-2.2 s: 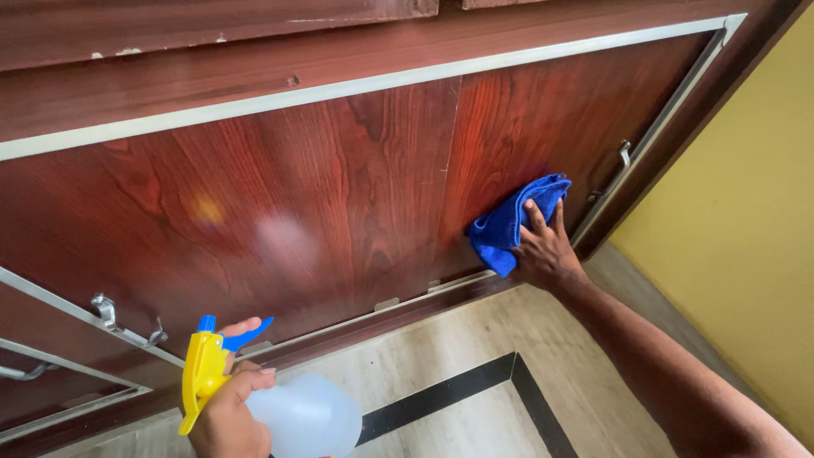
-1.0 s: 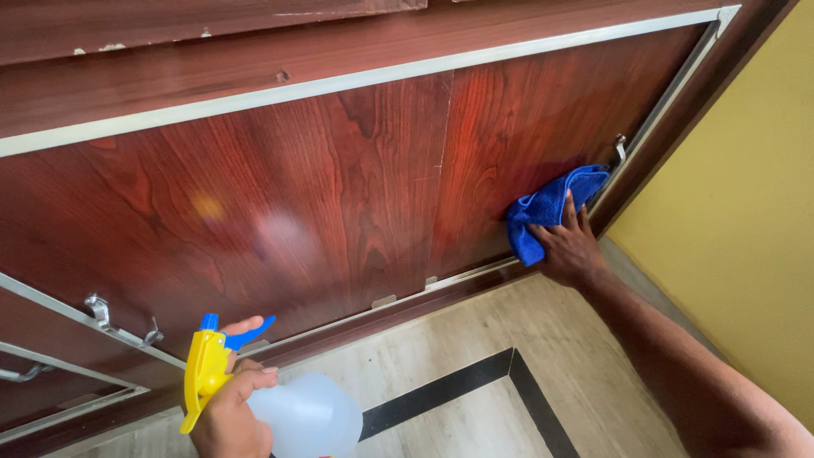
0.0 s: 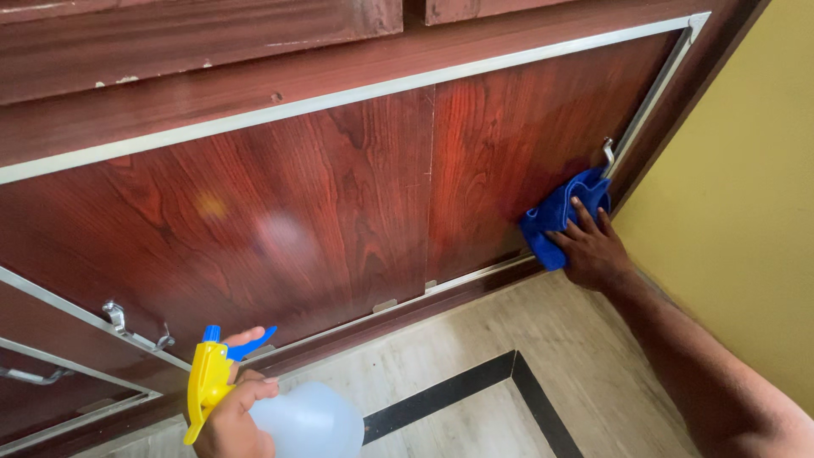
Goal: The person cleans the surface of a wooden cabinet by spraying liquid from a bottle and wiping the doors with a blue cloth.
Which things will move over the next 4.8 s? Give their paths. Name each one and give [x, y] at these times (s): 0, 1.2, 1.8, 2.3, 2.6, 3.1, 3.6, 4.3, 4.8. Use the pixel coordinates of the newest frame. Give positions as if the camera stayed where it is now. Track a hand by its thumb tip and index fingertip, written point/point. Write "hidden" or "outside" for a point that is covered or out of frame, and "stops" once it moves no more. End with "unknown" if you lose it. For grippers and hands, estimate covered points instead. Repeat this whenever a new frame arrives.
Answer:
blue cloth: [561, 214] [593, 219] [563, 247] [549, 237] [545, 237] [532, 241] [517, 246] [492, 251] [482, 256]
spray bottle with yellow and blue head: [276, 406] [289, 400] [277, 405] [263, 414] [262, 418] [269, 414] stops
left hand: [265, 391]/[252, 346] [280, 398]/[289, 385] [268, 406]/[276, 391] [250, 421]/[260, 405] [260, 411]/[261, 397] [265, 404]/[263, 383] [266, 402]/[259, 376] [259, 399]/[244, 360] [262, 401]/[253, 372]
right hand: [560, 261]/[546, 229] [584, 260]/[578, 233] [562, 239]/[559, 235] [535, 223]/[547, 219] [525, 231]/[549, 211] [500, 240]/[550, 223] [490, 242]/[539, 227] [471, 241]/[493, 228] [464, 246]/[496, 237]

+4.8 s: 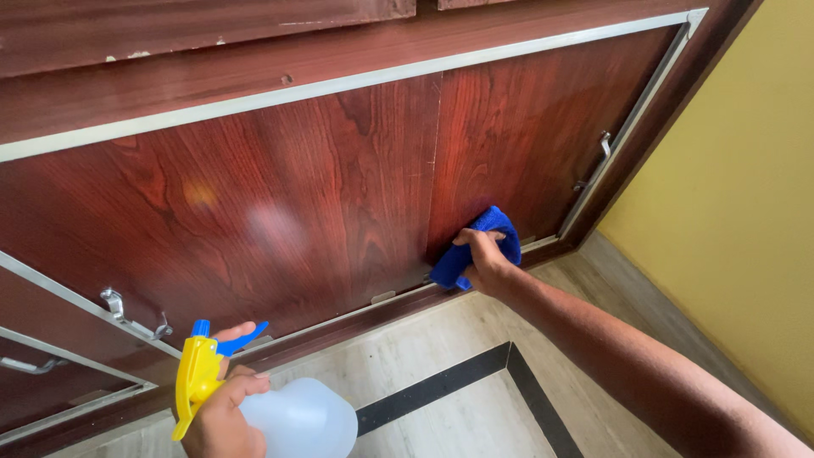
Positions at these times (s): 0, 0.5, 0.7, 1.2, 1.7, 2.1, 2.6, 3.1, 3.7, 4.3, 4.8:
blue cloth: [476, 247] [466, 249] [463, 251] [450, 262] [450, 258] [449, 241] [452, 234] [446, 242] [449, 262] [457, 261] [485, 248]
left hand: [259, 388]/[249, 359] [256, 382]/[247, 349] [260, 382]/[251, 349] [254, 380]/[238, 338] [255, 381]/[241, 351] [257, 376]/[236, 338] [274, 373]/[261, 333] [264, 398]/[278, 383] [269, 387]/[255, 349] [258, 388]/[241, 346] [265, 400]/[273, 380]
right hand: [458, 236]/[489, 228] [447, 237]/[486, 232] [445, 241]/[469, 235] [434, 257]/[449, 242] [445, 246]/[442, 246] [446, 223]/[439, 228] [451, 212]/[444, 219] [439, 229]/[445, 224] [446, 248]/[452, 245] [462, 242]/[454, 243] [496, 227]/[488, 231]

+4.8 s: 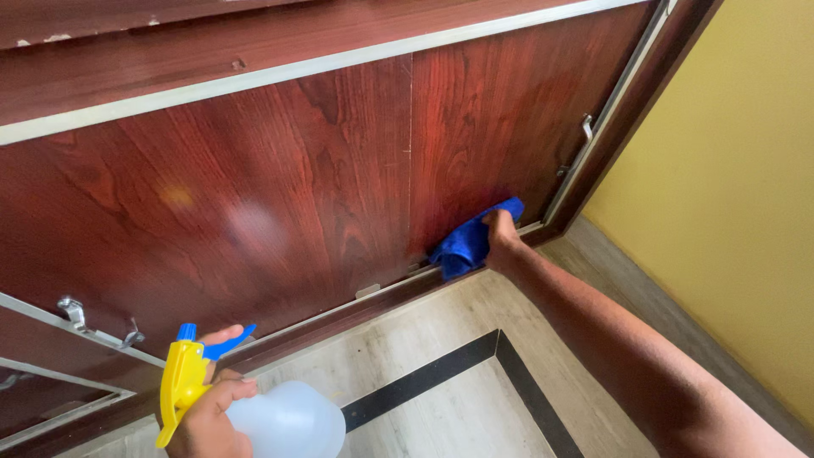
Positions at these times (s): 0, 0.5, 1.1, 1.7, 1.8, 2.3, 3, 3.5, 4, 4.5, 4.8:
blue cloth: [472, 239] [507, 224] [523, 221] [524, 223] [524, 223] [525, 218] [542, 208] [576, 216] [610, 237] [584, 244] [572, 236]
spray bottle with yellow and blue head: [254, 405] [256, 401] [252, 405] [249, 408] [246, 410] [244, 412] [260, 403] [269, 392] [259, 395] stops
left hand: [247, 406]/[253, 385] [244, 403]/[254, 385] [235, 411]/[248, 394] [241, 418]/[243, 398] [243, 420]/[240, 401] [240, 425]/[241, 397] [256, 405]/[258, 384] [266, 401]/[267, 387] [250, 398]/[252, 386] [257, 405]/[261, 392] [251, 406]/[255, 394]
right hand: [482, 217]/[475, 221] [521, 199]/[512, 203] [537, 199]/[526, 201] [535, 205]/[527, 206] [533, 203]/[526, 204] [534, 201]/[530, 201] [556, 198]/[545, 194] [603, 207]/[579, 201] [626, 223]/[612, 219] [600, 230]/[585, 227] [587, 221]/[574, 219]

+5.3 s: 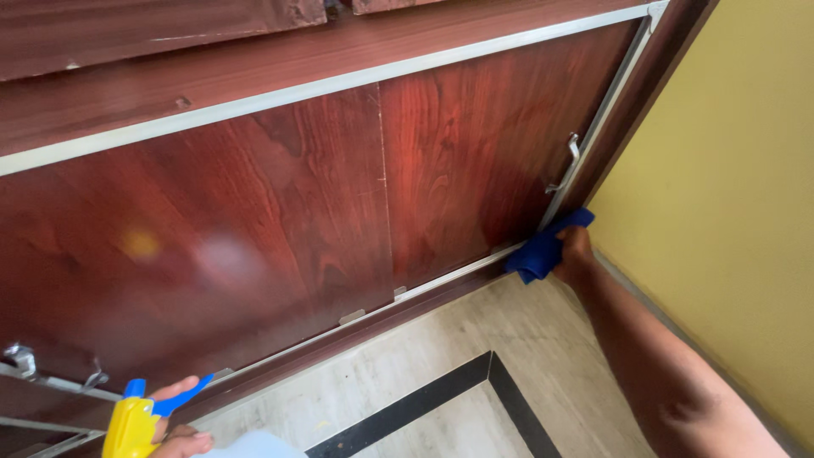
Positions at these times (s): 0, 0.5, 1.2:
blue cloth: [544, 247] [540, 235] [555, 217]
spray bottle with yellow and blue head: [197, 436] [151, 425] [149, 418]
right hand: [560, 232]/[553, 229] [534, 221]/[535, 222] [558, 204]/[558, 197]

